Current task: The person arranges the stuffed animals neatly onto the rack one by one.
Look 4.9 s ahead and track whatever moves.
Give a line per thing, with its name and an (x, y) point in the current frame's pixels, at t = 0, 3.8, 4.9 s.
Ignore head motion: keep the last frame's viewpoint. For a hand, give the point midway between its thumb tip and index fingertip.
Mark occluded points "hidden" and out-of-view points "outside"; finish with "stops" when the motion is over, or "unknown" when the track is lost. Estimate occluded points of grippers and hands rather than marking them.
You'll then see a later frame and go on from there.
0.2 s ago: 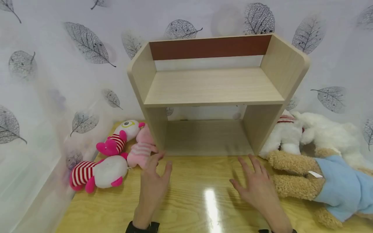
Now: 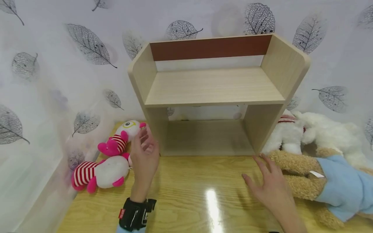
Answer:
brown teddy bear in blue hoodie: (339, 184) hidden (265, 192)
left hand: (152, 136) (156, 127) (157, 127)

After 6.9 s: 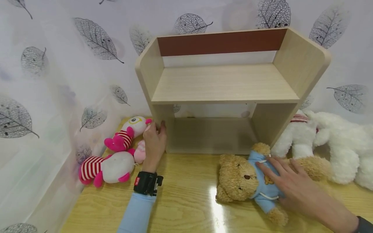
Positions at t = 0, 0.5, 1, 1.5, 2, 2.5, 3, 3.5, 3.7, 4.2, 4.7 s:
brown teddy bear in blue hoodie: (265, 180) (267, 178) (267, 178) (266, 178) (247, 163) (232, 146) (222, 134) (210, 130) (203, 127) (193, 123) (187, 119)
right hand: (267, 180) (267, 177) (269, 177) (267, 177) (254, 163) (239, 144) (226, 129) (213, 124) (209, 123) (199, 120) (192, 114)

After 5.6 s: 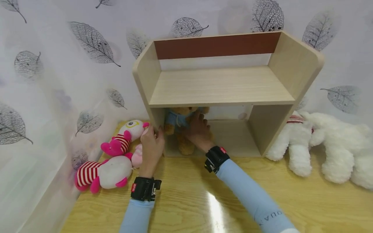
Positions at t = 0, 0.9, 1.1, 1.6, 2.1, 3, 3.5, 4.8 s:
right hand: (188, 119) (187, 139) (186, 138) (183, 135) (186, 137) (205, 164) (219, 169) (259, 161)

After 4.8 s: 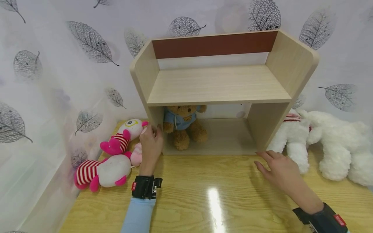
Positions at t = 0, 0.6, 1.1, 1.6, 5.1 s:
plain white teddy bear: (341, 138) (341, 138) (341, 138) (341, 138) (341, 164)
right hand: (257, 159) (295, 146) (339, 141) (343, 147) (353, 159)

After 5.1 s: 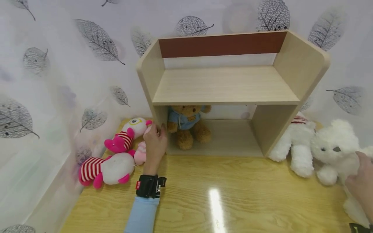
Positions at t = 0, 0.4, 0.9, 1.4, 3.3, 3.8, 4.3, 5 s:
plain white teddy bear: (350, 168) (349, 168) (350, 166) (350, 166) hidden hidden hidden (247, 154)
right hand: (362, 164) (351, 164) (352, 167) (353, 167) unknown

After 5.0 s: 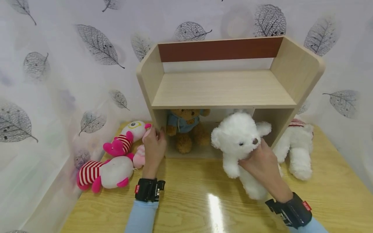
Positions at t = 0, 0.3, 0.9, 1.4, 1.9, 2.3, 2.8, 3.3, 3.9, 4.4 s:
plain white teddy bear: (246, 157) (241, 150) (233, 135) (224, 128) (220, 126) (218, 128) stops
right hand: (245, 149) (240, 145) (233, 128) (226, 124) (220, 118) (220, 126) (219, 133) (214, 132) (216, 145) (232, 160)

